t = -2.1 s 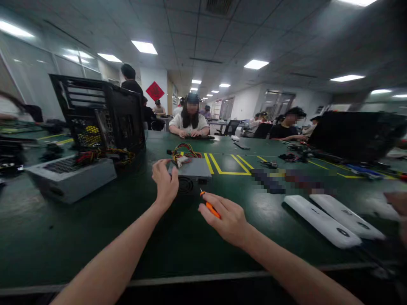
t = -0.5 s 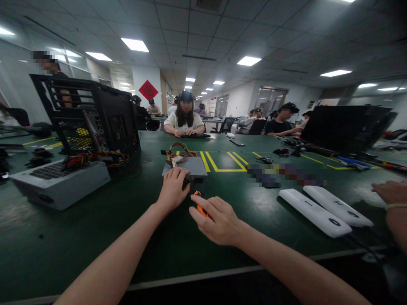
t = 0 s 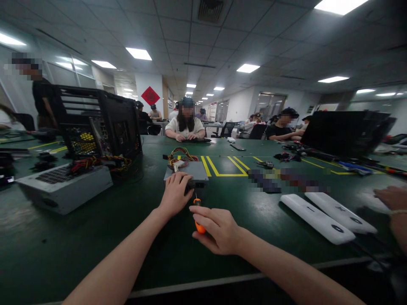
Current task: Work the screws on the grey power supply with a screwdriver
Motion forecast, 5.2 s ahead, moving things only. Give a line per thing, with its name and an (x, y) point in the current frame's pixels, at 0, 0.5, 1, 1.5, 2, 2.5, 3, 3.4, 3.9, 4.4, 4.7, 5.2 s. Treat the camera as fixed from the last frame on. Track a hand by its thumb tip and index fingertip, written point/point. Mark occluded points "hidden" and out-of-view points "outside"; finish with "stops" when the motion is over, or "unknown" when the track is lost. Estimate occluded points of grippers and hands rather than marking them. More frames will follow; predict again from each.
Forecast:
orange and black screwdriver: (198, 213) (200, 213) (200, 213) (198, 215) (199, 216) (200, 212) (200, 214) (199, 217) (197, 218) (197, 216) (201, 212) (206, 207)
right hand: (195, 238)/(194, 222) (197, 235)/(196, 219) (195, 239)/(198, 222) (193, 240)/(198, 220) (193, 238)/(195, 223) (194, 232)/(196, 224) (194, 233)/(195, 224) (192, 239)/(198, 228) (192, 242)/(194, 225) (195, 242)/(194, 222) (198, 234)/(196, 220) (201, 223)/(198, 213)

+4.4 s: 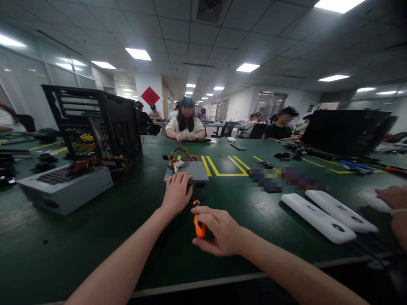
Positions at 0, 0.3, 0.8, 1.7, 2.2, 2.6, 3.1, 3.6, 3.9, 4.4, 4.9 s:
orange and black screwdriver: (198, 216) (201, 212) (206, 206) (200, 214) (207, 207) (206, 208) (209, 202) (207, 210) (209, 207) (205, 210) (205, 209)
right hand: (195, 242)/(194, 221) (199, 234)/(197, 219) (201, 222)/(198, 213) (199, 223)/(190, 219) (204, 215)/(198, 213) (204, 216)/(198, 215) (207, 210)/(202, 207) (204, 217)/(200, 217) (204, 215)/(201, 214) (203, 219)/(196, 213) (203, 220)/(196, 215)

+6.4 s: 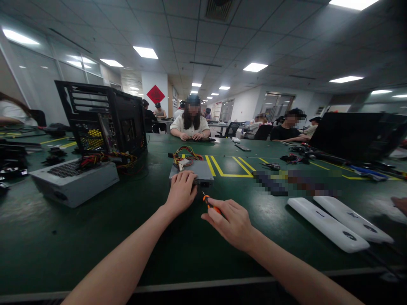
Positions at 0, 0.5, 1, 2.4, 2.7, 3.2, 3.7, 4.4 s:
orange and black screwdriver: (211, 204) (210, 207) (208, 212) (204, 213) (206, 214) stops
right hand: (207, 217)/(207, 214) (205, 225)/(206, 215) (207, 233)/(201, 218) (205, 235)/(198, 216) (205, 236)/(201, 215) (205, 236)/(198, 217) (205, 233)/(198, 218) (204, 236)/(204, 216)

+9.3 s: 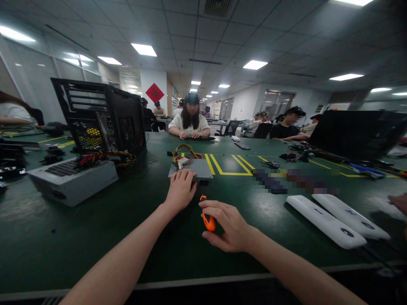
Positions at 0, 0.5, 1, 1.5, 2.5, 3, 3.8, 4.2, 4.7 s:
orange and black screwdriver: (207, 212) (205, 211) (204, 211) (209, 205) (213, 206) (213, 204) (213, 203) (213, 205) (212, 208)
right hand: (205, 234)/(202, 214) (205, 234)/(202, 214) (204, 231)/(201, 219) (206, 219)/(204, 214) (209, 215)/(205, 213) stops

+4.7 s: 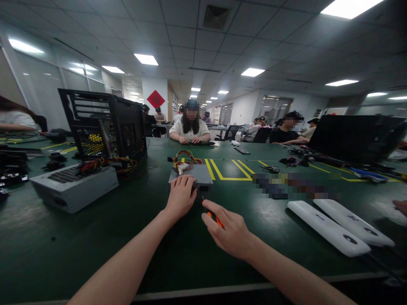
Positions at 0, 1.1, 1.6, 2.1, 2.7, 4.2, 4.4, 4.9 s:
orange and black screwdriver: (212, 215) (215, 207) (215, 207) (213, 213) (214, 208) (212, 215) stops
right hand: (212, 221)/(205, 216) (213, 214)/(208, 209) (215, 216)/(210, 209) (211, 218)/(208, 212) (213, 217)/(210, 212) (210, 228)/(205, 222) (208, 231)/(201, 218) (208, 230)/(203, 216)

